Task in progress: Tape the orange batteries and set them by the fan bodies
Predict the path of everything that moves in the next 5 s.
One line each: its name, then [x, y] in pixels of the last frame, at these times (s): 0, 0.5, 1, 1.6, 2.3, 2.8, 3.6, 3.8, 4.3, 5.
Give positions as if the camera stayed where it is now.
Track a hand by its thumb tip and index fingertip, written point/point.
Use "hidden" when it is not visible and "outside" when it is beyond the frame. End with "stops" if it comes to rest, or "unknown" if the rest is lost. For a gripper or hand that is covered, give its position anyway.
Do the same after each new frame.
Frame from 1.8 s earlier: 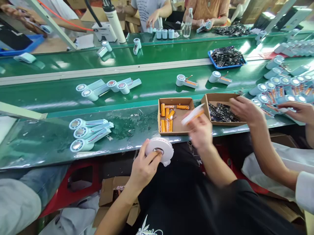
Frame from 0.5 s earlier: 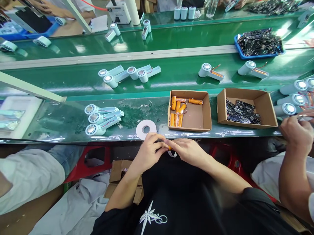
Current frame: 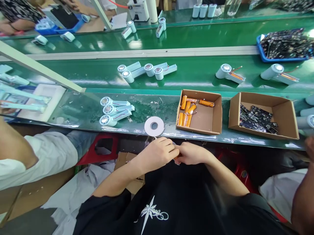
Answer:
white tape roll: [154, 126] [154, 126] [154, 126] [154, 126] [154, 126] [145, 130] [141, 127] [143, 130] [161, 133] [169, 134]
orange battery: [177, 160] [203, 151] [208, 68] [198, 79] [204, 81] [251, 72] stops
orange battery: [192, 109] [192, 109] [192, 109] [192, 109] [192, 109] [192, 109] [192, 109] [192, 109] [190, 118] [185, 130]
light blue fan body: [114, 118] [116, 117] [188, 73] [189, 73] [198, 73] [222, 76] stops
left hand: [173, 152]/[174, 154] [118, 122]/[120, 121] [184, 77]/[185, 79] [192, 72]/[191, 75] [185, 82]/[187, 79] [147, 137]/[148, 133] [149, 136]/[149, 129] [149, 139]/[149, 132] [158, 141]/[166, 135] [161, 140]/[173, 136]
right hand: [177, 161]/[173, 156] [203, 157]/[202, 140] [208, 67]/[212, 59] [197, 80]/[194, 75] [200, 81]/[199, 80] [186, 131]/[180, 120] [176, 162]/[179, 159] [189, 116]/[183, 114] [197, 116]/[199, 104] [185, 139]/[185, 129]

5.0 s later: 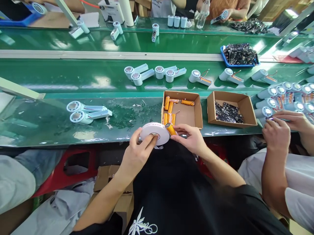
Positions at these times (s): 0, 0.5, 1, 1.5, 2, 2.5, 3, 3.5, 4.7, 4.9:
white tape roll: [155, 134] [164, 139] [137, 123] [133, 119] [128, 113] [128, 113] [128, 113] [128, 113] [128, 124] [143, 127]
orange battery: [171, 129] [187, 126] [230, 107] [240, 86] [196, 75] [194, 79] [198, 79] hidden [229, 72] [229, 72]
light blue fan body: [174, 74] [174, 74] [174, 74] [179, 82] [185, 82] [188, 82] [191, 77] hidden [220, 70] [220, 70]
light blue fan body: [164, 70] [164, 70] [164, 70] [164, 70] [164, 70] [164, 70] [164, 70] [184, 69] [151, 98] [151, 98]
light blue fan body: [141, 77] [141, 77] [141, 77] [141, 77] [141, 77] [141, 77] [161, 75] [144, 85] [120, 96] [120, 96]
light blue fan body: [134, 70] [134, 70] [134, 70] [134, 70] [134, 70] [134, 70] [134, 70] [138, 80] [109, 91] [109, 91]
left hand: [148, 143]/[159, 136] [167, 149]/[172, 142] [143, 109]/[143, 103] [178, 81]/[180, 81] [184, 81]/[184, 81] [189, 75]/[190, 73] [176, 75]/[172, 66] [143, 91]/[142, 86] [133, 135]/[133, 129] [142, 136]/[147, 131]
right hand: [171, 137]/[170, 128] [181, 126]/[182, 120] [224, 111]/[231, 103] [232, 90]/[243, 80] [195, 77]/[193, 72] [193, 83]/[190, 79] [196, 80]/[193, 80] [174, 73]/[170, 68] [170, 128]/[168, 127] [186, 103]/[185, 102]

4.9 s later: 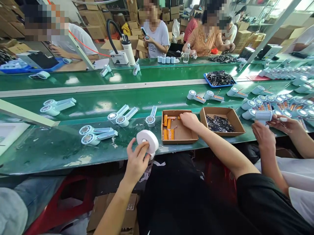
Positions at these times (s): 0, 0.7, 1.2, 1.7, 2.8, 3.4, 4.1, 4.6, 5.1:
white tape roll: [147, 142] [154, 144] [161, 144] [166, 151] [140, 136] [140, 136] [137, 144] [134, 151] [134, 151]
orange battery: [181, 117] [176, 118] [174, 142] [185, 135] [173, 92] [169, 101] [184, 101] stops
light blue fan body: [152, 117] [152, 117] [152, 117] [152, 117] [161, 101] [164, 103] [181, 99] stops
left hand: [146, 152]/[150, 146] [149, 155]/[157, 148] [151, 154]/[161, 148] [169, 162]/[169, 155] [162, 104]/[163, 105] [164, 99]/[165, 100] [142, 152]/[142, 143] [139, 162]/[136, 154] [135, 161]/[136, 156]
right hand: [182, 119]/[181, 118] [177, 122]/[177, 121] [173, 148]/[172, 148] [187, 134]/[187, 130] [172, 96]/[172, 92] [167, 105]/[167, 103] [197, 134]/[193, 133] [154, 162]/[151, 152] [170, 136]/[172, 135]

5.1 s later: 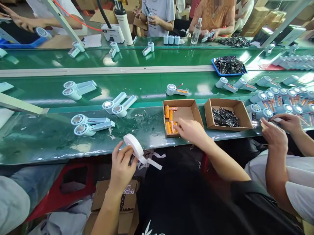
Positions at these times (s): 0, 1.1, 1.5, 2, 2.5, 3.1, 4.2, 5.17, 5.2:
white tape roll: [133, 146] [156, 144] [159, 142] [166, 144] [137, 136] stops
orange battery: [172, 127] [180, 134] [175, 140] [185, 127] [208, 118] [199, 76] [172, 84] [178, 91] [178, 90]
orange battery: [176, 127] [182, 117] stops
light blue fan body: [123, 107] [123, 107] [123, 107] [123, 107] [124, 107] [159, 93] [167, 91] [172, 90] [173, 89]
left hand: [134, 155]/[135, 151] [148, 154]/[159, 147] [154, 151]/[164, 144] [171, 151]/[170, 143] [129, 115]/[126, 113] [154, 93]/[157, 95] [165, 94]/[165, 95] unknown
right hand: [173, 130]/[174, 128] [177, 130]/[174, 124] [172, 139]/[169, 133] [188, 123]/[191, 115] [207, 120]/[215, 111] [196, 84]/[203, 68] [170, 88]/[170, 82] [176, 94]/[174, 92] [176, 94]/[174, 92]

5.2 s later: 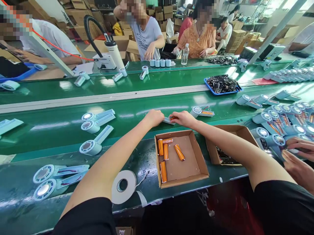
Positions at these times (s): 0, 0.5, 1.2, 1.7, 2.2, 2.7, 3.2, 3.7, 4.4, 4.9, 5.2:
white tape roll: [123, 186] [123, 186] [123, 186] [121, 190] [107, 207] [142, 201] [147, 217] [154, 215] [169, 228] [127, 184] [127, 184]
orange battery: [172, 119] [174, 118] [171, 117] [199, 119] stops
orange battery: [180, 152] [180, 152] [180, 152] [180, 152] [180, 152] [176, 152] [186, 206] [172, 212] [208, 178] [227, 176] [233, 170]
light blue fan body: [166, 119] [171, 118] [169, 115] [191, 118] stops
light blue fan body: [96, 123] [96, 123] [96, 123] [96, 123] [96, 123] [96, 123] [96, 123] [96, 123] [96, 123] [96, 123] [140, 123]
right hand: [170, 122]/[169, 119] [173, 119]/[170, 116] [171, 122]/[170, 119] [179, 156]/[174, 153] outside [176, 156]/[173, 145] [184, 217]/[177, 191] [174, 222]/[162, 202] [206, 183]/[208, 163] [226, 178]/[235, 170] [232, 170]/[246, 166]

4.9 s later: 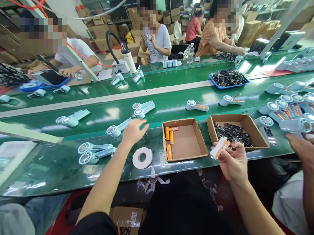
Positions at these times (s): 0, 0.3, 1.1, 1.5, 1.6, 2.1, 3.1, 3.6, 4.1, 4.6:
white tape roll: [142, 157] [142, 157] [142, 157] [142, 157] [142, 157] [142, 157] [135, 169] [147, 170] [154, 175] [159, 174]
orange battery: [222, 148] [227, 144] [166, 108] [165, 112] [165, 112] [165, 114] [178, 115] stops
orange battery: [169, 152] [169, 152] [169, 152] [169, 152] [169, 152] [169, 152] [169, 152] [170, 149] [176, 160] [177, 166]
light blue fan body: [143, 110] [151, 113] [156, 113] [157, 113] [157, 113] [159, 112] [172, 114] stops
left hand: [147, 127]/[147, 124] [152, 115]/[154, 115] [157, 111]/[158, 112] [159, 110]/[161, 110] [160, 110]/[161, 109] [162, 109]/[163, 108] [132, 177]/[136, 171] [144, 182]/[149, 173] [146, 184]/[157, 178] [151, 181]/[163, 177]
right hand: [221, 150]/[231, 147] [227, 144]/[240, 143] [167, 111]/[167, 105] [167, 115]/[164, 111] [167, 116]/[164, 112] [166, 117]/[166, 116] [161, 215]/[168, 210] [168, 151]/[168, 146] [171, 164]/[169, 149] [172, 166]/[169, 157]

